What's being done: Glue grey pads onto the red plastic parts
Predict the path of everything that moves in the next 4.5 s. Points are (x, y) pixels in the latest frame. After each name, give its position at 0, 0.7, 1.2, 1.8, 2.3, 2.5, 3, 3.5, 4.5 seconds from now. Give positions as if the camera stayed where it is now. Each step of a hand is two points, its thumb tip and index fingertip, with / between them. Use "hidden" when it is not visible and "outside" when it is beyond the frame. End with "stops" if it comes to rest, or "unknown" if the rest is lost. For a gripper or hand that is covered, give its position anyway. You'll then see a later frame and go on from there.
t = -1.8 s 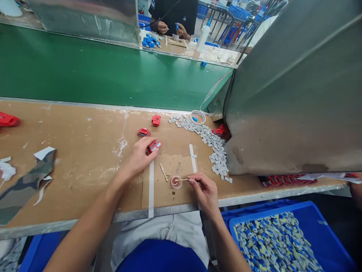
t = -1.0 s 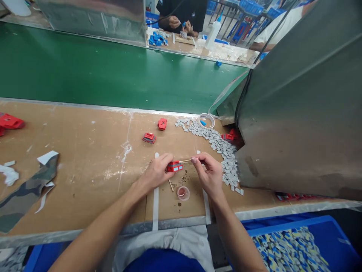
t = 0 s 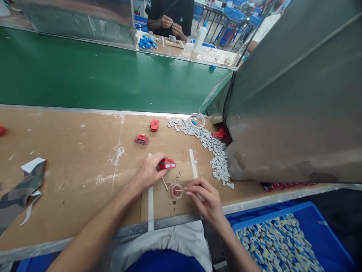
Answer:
small grey pad: hidden hidden (176, 155) (171, 155) (170, 157) stops
left hand: (166, 167)/(166, 165) (166, 161)/(166, 157) (165, 162)/(169, 151) (166, 164)/(171, 156) (165, 163)/(170, 155) (166, 163)/(170, 158) (164, 164)/(171, 159) (164, 165)/(170, 164) (164, 161)/(163, 165)
right hand: (189, 192)/(184, 191) (211, 156)/(211, 158) (177, 152)/(177, 153) (174, 154)/(171, 158) (172, 156)/(170, 159) (172, 158)/(168, 161) (170, 161)/(169, 164) (167, 164)/(168, 167) (167, 164)/(167, 159)

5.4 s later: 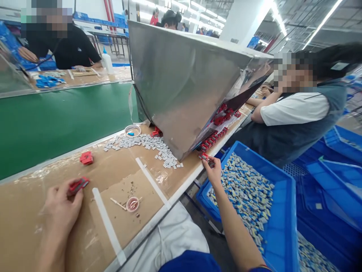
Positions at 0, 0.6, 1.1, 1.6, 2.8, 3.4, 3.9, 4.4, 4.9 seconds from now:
red plastic part: (78, 186) (80, 189) (101, 187) (112, 187) (116, 187) (119, 186) (118, 187) stops
wooden glue applicator stick: (135, 202) (135, 202) (133, 206) (136, 206) (117, 180) (114, 180) (118, 180) (137, 206) (138, 205)
left hand: (85, 186)/(84, 181) (67, 185)/(78, 181) (100, 191)/(100, 184) (112, 192)/(111, 186) (116, 190)/(118, 182) stops
right hand: (205, 160)/(208, 158) (203, 159)/(206, 157) (136, 205)/(136, 207) (141, 205)/(136, 202) (119, 177)/(125, 178) (112, 180)/(117, 183) (118, 179)/(123, 182) (138, 201)/(133, 197) (154, 159)/(154, 162)

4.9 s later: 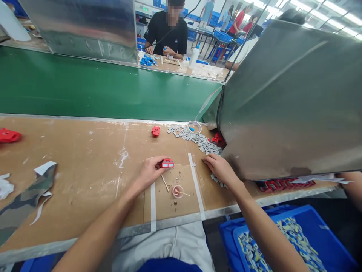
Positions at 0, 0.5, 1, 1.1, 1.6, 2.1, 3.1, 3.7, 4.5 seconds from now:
small grey pad: hidden (179, 150) (172, 161) (172, 162) (169, 165) (169, 164) (168, 162) (172, 164) (169, 161)
right hand: (205, 161)/(201, 163) (179, 150)/(177, 149) (173, 160)/(173, 163) (173, 162)/(172, 163) (172, 165)/(173, 169) (172, 164)/(169, 168) (171, 163)/(167, 158) (167, 168)/(169, 163) (171, 163)/(172, 159)

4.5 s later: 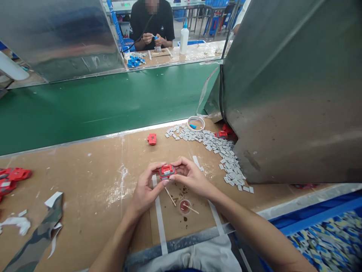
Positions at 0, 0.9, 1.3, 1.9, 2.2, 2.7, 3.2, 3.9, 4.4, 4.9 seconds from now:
red plastic part: (167, 172) (196, 184) (302, 192) hidden hidden hidden hidden hidden hidden hidden
red plastic part: (152, 139) (152, 139) (155, 136) (155, 171) (163, 175) (165, 178) (157, 174) (169, 175) stops
wooden glue applicator stick: (191, 209) (191, 209) (191, 209) (191, 209) (191, 209) (187, 211) (193, 203) (174, 170) (171, 171) (179, 178)
small grey pad: (167, 175) (193, 185) hidden hidden hidden hidden hidden hidden hidden hidden
left hand: (167, 178)/(167, 168) (161, 173)/(159, 156) (160, 144)/(161, 136) (160, 168)/(156, 156) (172, 183)/(168, 166) (166, 181)/(167, 173) (164, 180)/(164, 171) (172, 178)/(170, 175) stops
right hand: (168, 179)/(172, 170) (204, 189)/(206, 193) (305, 196)/(302, 199) (314, 192)/(308, 192) (221, 214)/(216, 202) (188, 211)/(182, 213) (198, 200)/(195, 202) (178, 167)/(175, 170) (173, 172)/(169, 175) (186, 182)/(180, 185)

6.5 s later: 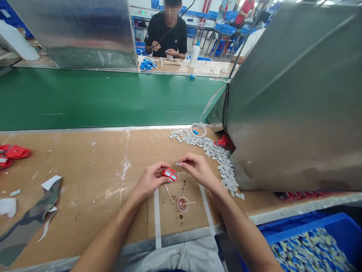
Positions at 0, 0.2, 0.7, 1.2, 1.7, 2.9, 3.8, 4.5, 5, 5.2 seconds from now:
red plastic part: (170, 175) (170, 174) (171, 177) (171, 177) (170, 182) (173, 172) (167, 171) (167, 169) (168, 168) (170, 166)
small grey pad: (178, 164) (175, 168) (173, 173) (173, 174) hidden (173, 171) (167, 171) (168, 170) stops
left hand: (172, 179)/(170, 169) (172, 179)/(171, 170) (173, 180)/(174, 174) (172, 179)/(173, 176) (168, 178)/(171, 180) (171, 173)/(166, 177) (170, 176)/(172, 167) (170, 174)/(173, 165) (169, 173)/(169, 165) (168, 170)/(166, 164)
right hand: (178, 162)/(177, 164) (176, 167)/(174, 169) (175, 172)/(175, 174) (176, 174)/(175, 178) (171, 179)/(174, 183) (171, 174)/(169, 169) (173, 173)/(171, 176) (174, 170)/(171, 172) (171, 172)/(170, 168) (171, 172)/(169, 164)

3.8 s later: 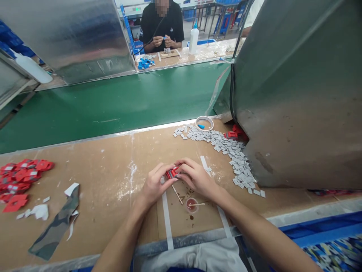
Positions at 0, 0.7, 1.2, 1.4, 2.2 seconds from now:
red plastic part: (172, 173) (172, 171) (173, 170) (174, 167) (179, 173)
left hand: (176, 178)/(177, 168) (176, 176)/(177, 166) (174, 174)/(174, 166) (173, 172)/(170, 166) (174, 177)/(174, 175)
right hand: (178, 174)/(177, 177) (179, 172)/(177, 174) (176, 173)/(175, 169) (176, 173)/(174, 165) (182, 179)/(179, 170)

